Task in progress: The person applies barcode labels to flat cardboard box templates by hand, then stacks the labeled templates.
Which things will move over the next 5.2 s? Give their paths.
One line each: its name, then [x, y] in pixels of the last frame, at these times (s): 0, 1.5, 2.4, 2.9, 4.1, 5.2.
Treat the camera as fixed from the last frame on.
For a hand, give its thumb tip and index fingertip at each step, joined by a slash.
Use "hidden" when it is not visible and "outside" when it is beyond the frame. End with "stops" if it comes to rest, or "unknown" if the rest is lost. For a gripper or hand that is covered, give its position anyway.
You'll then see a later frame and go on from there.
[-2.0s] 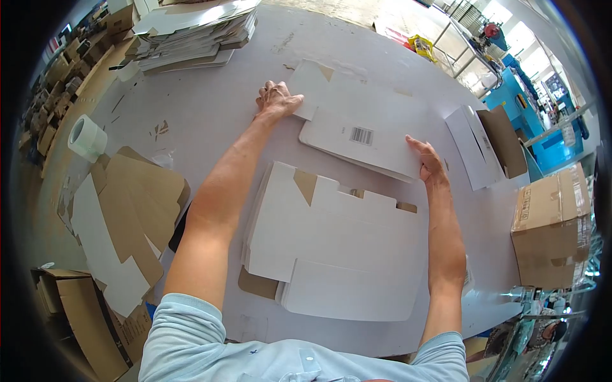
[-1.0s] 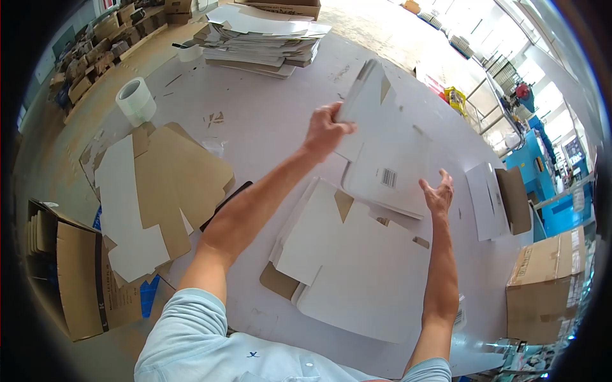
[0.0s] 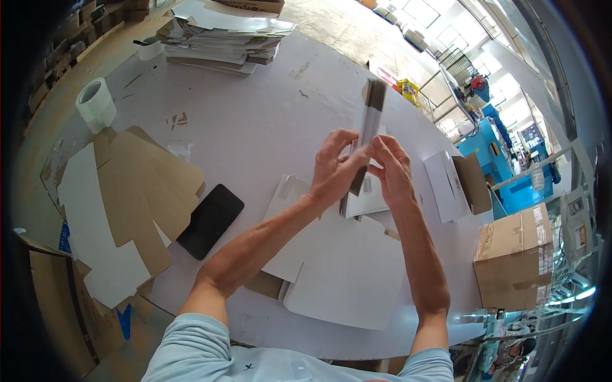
stack of white cardboard box templates with barcode labels: [368, 153] [353, 162] [319, 178] [317, 178] [323, 178] [315, 182]
left hand: [368, 153]/[360, 134] [342, 149]/[342, 132] [301, 183]/[293, 170] [298, 183]/[292, 171] [295, 183]/[290, 172] [294, 180]/[288, 174]
right hand: [376, 138]/[370, 138] [345, 161]/[349, 149] [308, 196]/[312, 184] [310, 193]/[311, 184] [306, 195]/[309, 183] [312, 194]/[311, 189]

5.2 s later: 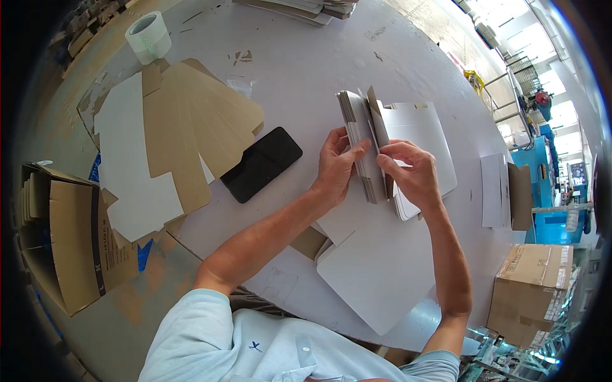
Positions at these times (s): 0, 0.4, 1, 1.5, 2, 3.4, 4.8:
right hand: [382, 157]/[381, 152] [382, 155]/[382, 145] [369, 166]/[373, 148] [371, 169]/[372, 149] [383, 168]/[378, 150] [384, 162]/[376, 148] [385, 160]/[382, 151]

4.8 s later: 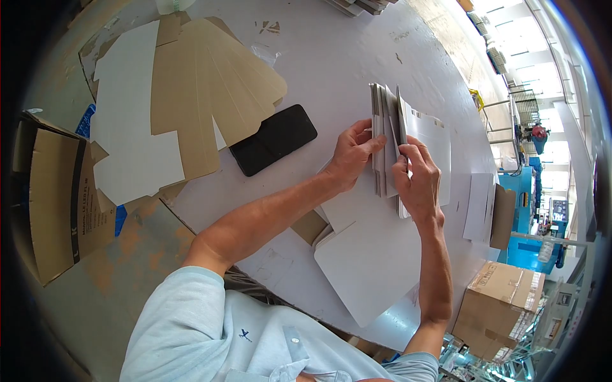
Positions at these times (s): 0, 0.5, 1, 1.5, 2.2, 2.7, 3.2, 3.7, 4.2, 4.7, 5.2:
right hand: [402, 158]/[399, 149] [398, 160]/[396, 149] [397, 157]/[396, 150] [387, 158]/[395, 147] [403, 151]/[401, 145] [401, 155]/[398, 148] [384, 168]/[391, 142] [400, 160]/[393, 146] [394, 158]/[397, 141] [411, 158]/[404, 139] [381, 166]/[397, 143]

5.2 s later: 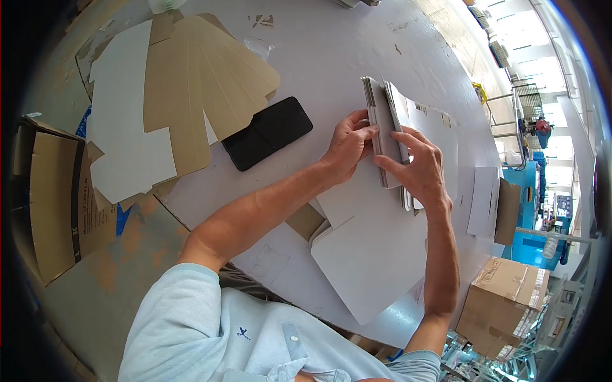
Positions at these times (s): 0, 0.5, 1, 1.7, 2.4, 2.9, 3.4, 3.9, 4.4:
right hand: [379, 159]/[395, 134] [389, 157]/[395, 135] [392, 155]/[391, 134] [404, 150]/[394, 136] [396, 168]/[387, 139] [411, 160]/[399, 138] [381, 172]/[393, 141] [402, 158]/[394, 139] [400, 159]/[397, 143]

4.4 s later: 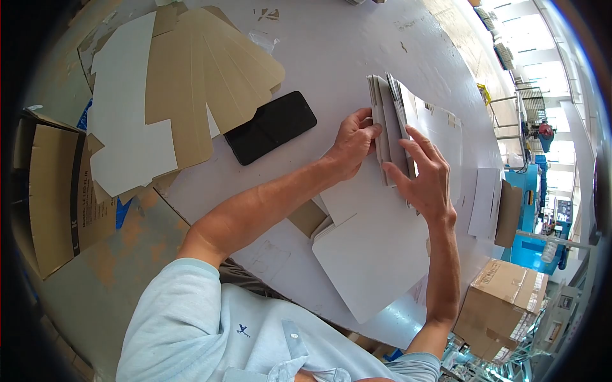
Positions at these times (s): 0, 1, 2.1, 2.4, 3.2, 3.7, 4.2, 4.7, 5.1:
right hand: [405, 157]/[402, 141] [391, 166]/[404, 141] [410, 159]/[405, 137] [401, 162]/[400, 144] [396, 165]/[399, 148] [410, 163]/[402, 148] [388, 165]/[399, 149] [397, 161]/[401, 148] [401, 160]/[402, 146]

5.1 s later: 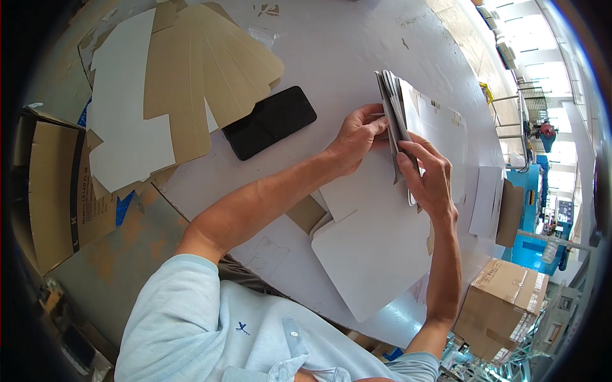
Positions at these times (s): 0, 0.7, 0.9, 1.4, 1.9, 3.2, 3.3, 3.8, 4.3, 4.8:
stack of white cardboard box templates with barcode labels: [414, 131] [416, 133] [416, 133] [418, 134] [428, 138] [439, 135] [445, 132] [495, 136] [490, 132] [479, 142]
left hand: [385, 116]/[392, 108] [393, 118]/[394, 110] [394, 121]/[394, 110] [401, 129]/[397, 112] [408, 119]/[402, 119] [433, 103]/[421, 93] [440, 104]/[435, 95] [486, 117]/[490, 99] [457, 86]/[460, 73] [446, 88]/[452, 73]
right hand: [402, 156]/[403, 142] [415, 154]/[411, 143] [416, 154]/[414, 142] [406, 158]/[409, 150] [408, 162]/[409, 154] [460, 169]/[464, 174] [461, 169]/[463, 174] [486, 187]/[485, 180] [486, 189]/[490, 183] [488, 193]/[490, 183]

